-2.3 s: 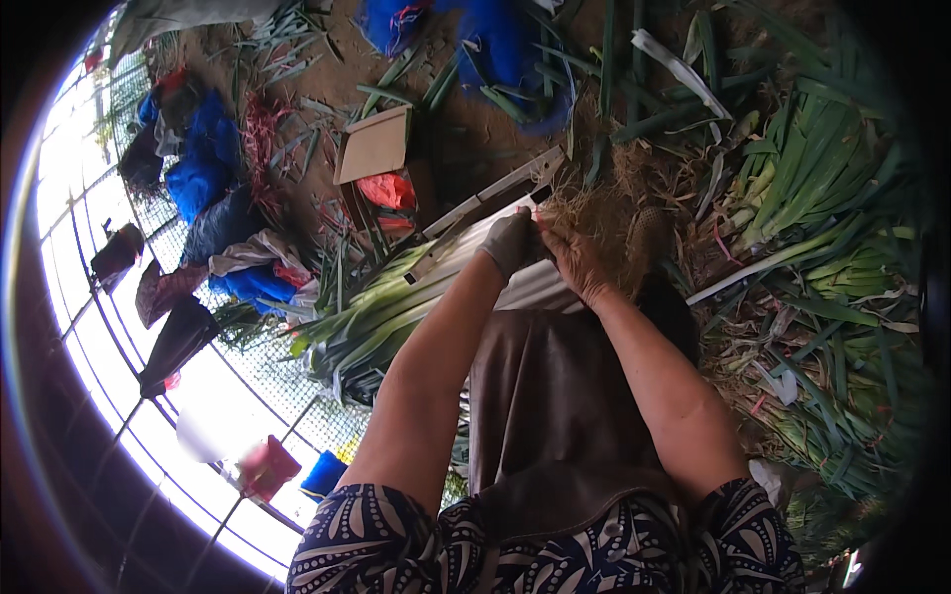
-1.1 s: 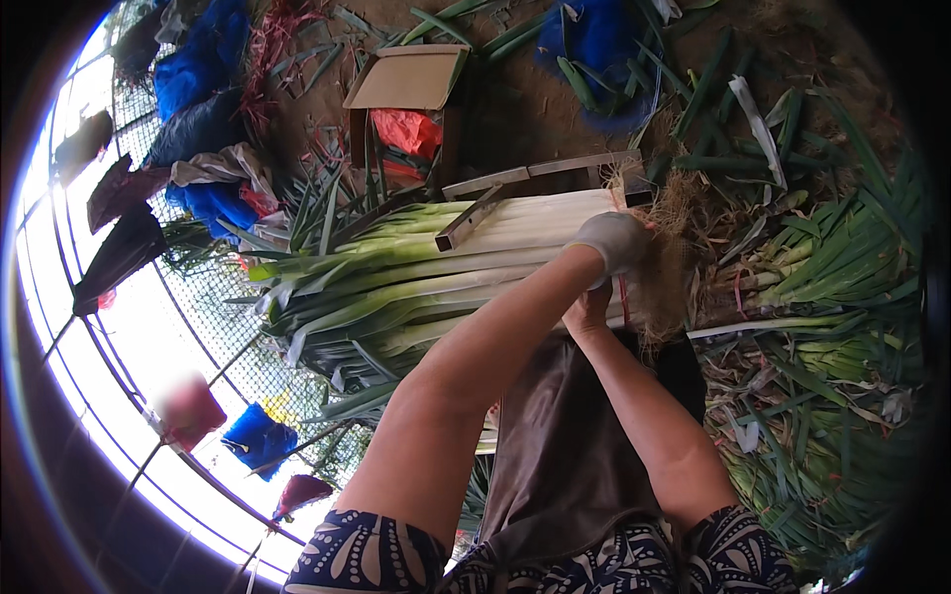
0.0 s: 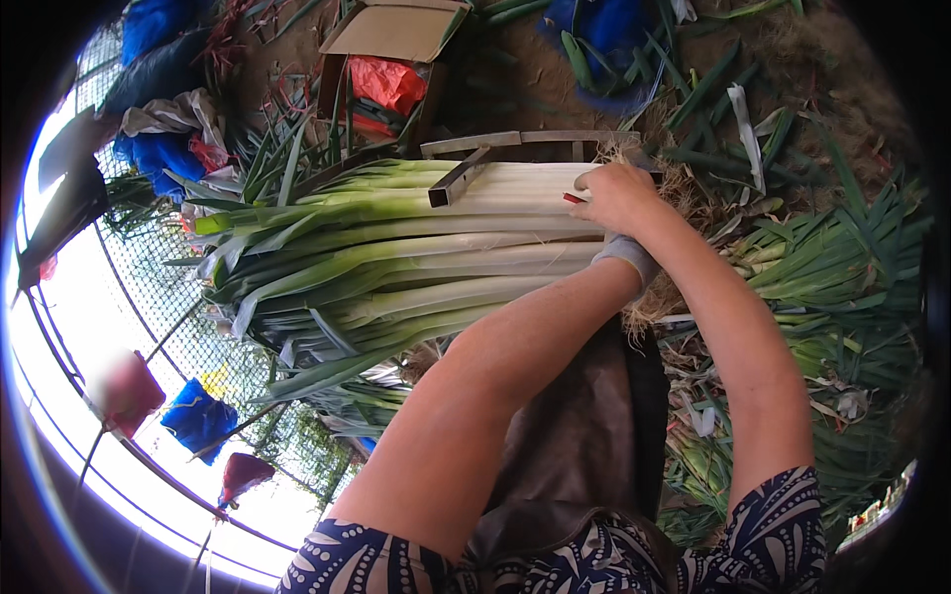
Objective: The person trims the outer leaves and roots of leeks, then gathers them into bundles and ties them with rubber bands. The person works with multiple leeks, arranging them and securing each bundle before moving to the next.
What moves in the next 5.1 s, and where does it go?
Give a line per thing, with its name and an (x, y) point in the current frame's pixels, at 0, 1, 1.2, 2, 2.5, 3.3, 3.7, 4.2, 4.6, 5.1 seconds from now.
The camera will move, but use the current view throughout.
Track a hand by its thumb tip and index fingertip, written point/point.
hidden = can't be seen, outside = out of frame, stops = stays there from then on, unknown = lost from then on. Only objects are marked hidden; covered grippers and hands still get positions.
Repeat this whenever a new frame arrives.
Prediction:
red tie string: (574, 199) (616, 265) (618, 263) (624, 257) (626, 257) (636, 257) (634, 258) (639, 216) (636, 213) (642, 226)
left hand: (647, 245)/(644, 228) (633, 191)/(628, 219) (635, 191)/(630, 217) (648, 186)/(638, 214) (642, 205)/(639, 218) (654, 197)/(648, 208) (657, 204)/(647, 213) (632, 221)/(634, 218) (633, 217)/(630, 215) (637, 227)/(637, 220)
right hand: (581, 193)/(587, 185) (623, 267)/(627, 261) (625, 267)/(629, 261) (620, 274)/(630, 254) (616, 284)/(634, 254) (625, 262)/(633, 263) (628, 250)/(627, 252) (650, 216)/(651, 204) (650, 217)/(652, 212) (646, 248)/(655, 242)

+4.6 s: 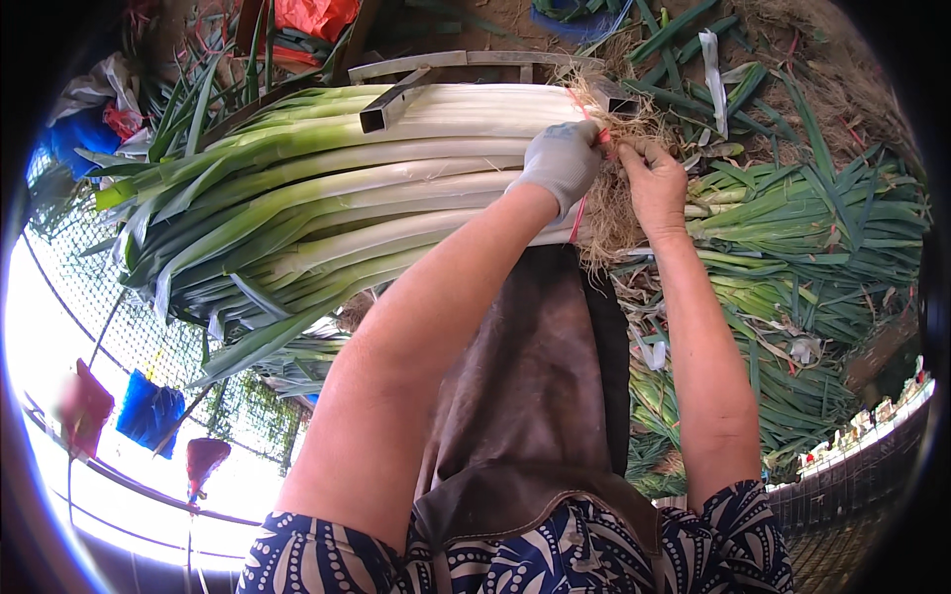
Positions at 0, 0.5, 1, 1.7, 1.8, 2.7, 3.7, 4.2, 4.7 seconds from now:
red tie string: (603, 143) (612, 157) (594, 134) (599, 153) (596, 149) (588, 165) (596, 147) (590, 151) (587, 157)
left hand: (600, 147)/(595, 145) (603, 158)/(603, 151) (603, 164)/(601, 162) (593, 163)/(583, 163) (591, 162)/(583, 162) (575, 114)/(574, 105) (593, 155)/(590, 141) (590, 162)/(590, 157) (583, 162)/(577, 157)
right hand: (619, 149)/(620, 143) (617, 181)/(627, 175) (617, 149)/(623, 144) (605, 157)/(598, 160) (606, 160)/(594, 161) (605, 188)/(611, 184) (606, 176)/(610, 164) (610, 161)/(604, 162) (593, 162)/(588, 158)

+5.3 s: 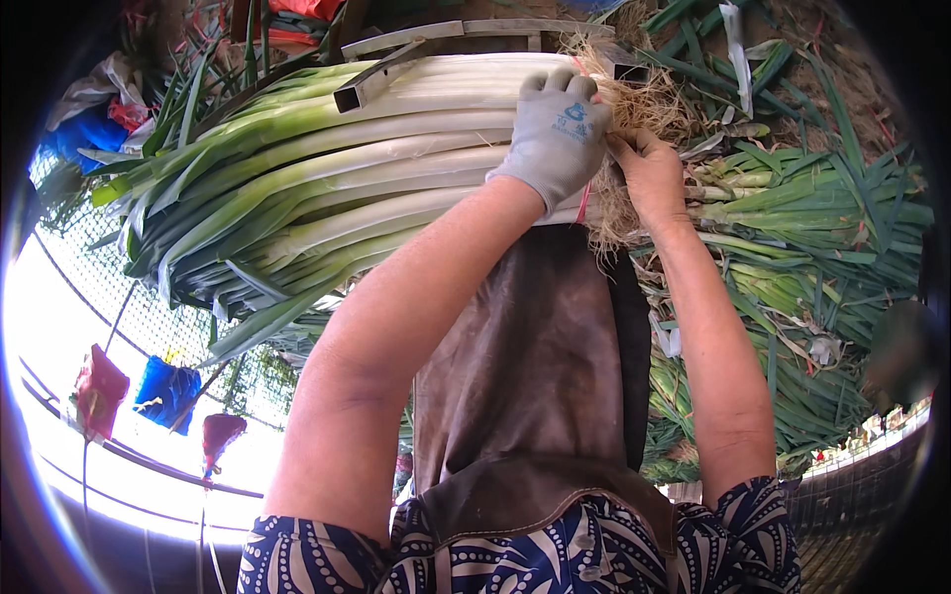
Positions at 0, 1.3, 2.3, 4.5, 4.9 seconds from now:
large bundle of leeks: (357, 166) hidden (312, 192) (283, 152) (283, 152)
red tie string: (597, 134) hidden (591, 164) stops
left hand: (596, 121)/(594, 115) (411, 169)/(397, 134) (423, 297)/(410, 282) (377, 270)/(380, 267) (364, 235)/(376, 227)
right hand: (606, 136)/(607, 138) (568, 570)/(483, 561) (404, 155)/(401, 116) (415, 329)/(413, 306) (356, 178)/(366, 155)

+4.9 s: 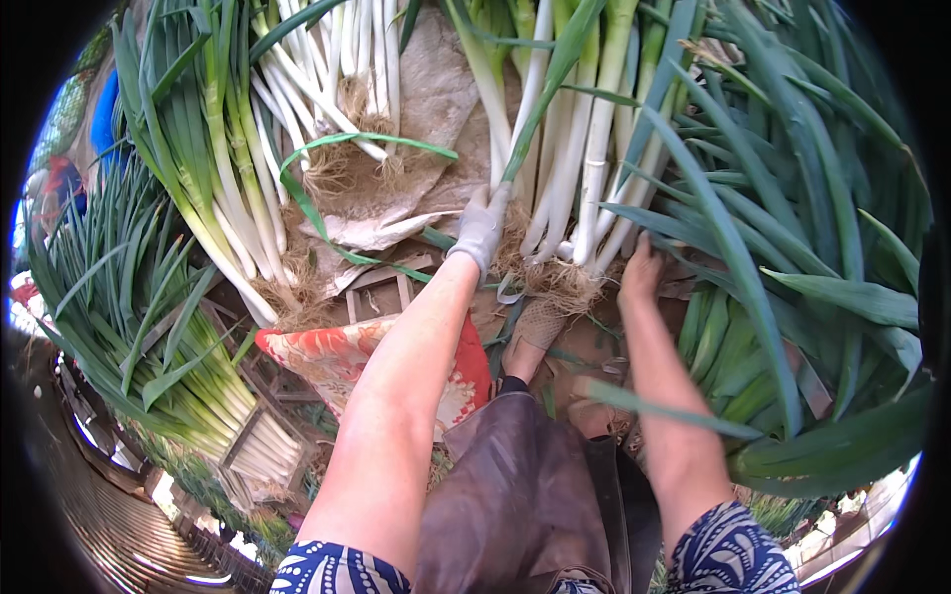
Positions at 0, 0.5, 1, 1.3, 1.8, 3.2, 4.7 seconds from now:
large bundle of leeks: (810, 297) (810, 297) (810, 297) (810, 297) (810, 297) (810, 297) (762, 340)
bunch of loose peeled leeks: (572, 134) (575, 156) (465, 140) (475, 146) (476, 139) hidden hidden
green tie strap: (302, 151) (302, 151) (302, 151) (302, 151) (306, 182) (718, 577) (703, 469)
left hand: (504, 186)/(495, 188) (520, 186)/(517, 193) (419, 151)/(415, 152) (362, 236)/(357, 239) (318, 248)/(328, 244) (759, 474)/(761, 441) (871, 498)/(876, 483)
right hand: (642, 232)/(649, 234) (630, 201)/(603, 201) (504, 163)/(492, 169) (525, 173)/(519, 183) (537, 344)/(532, 337) (626, 507)/(605, 502) (677, 386)/(677, 368)

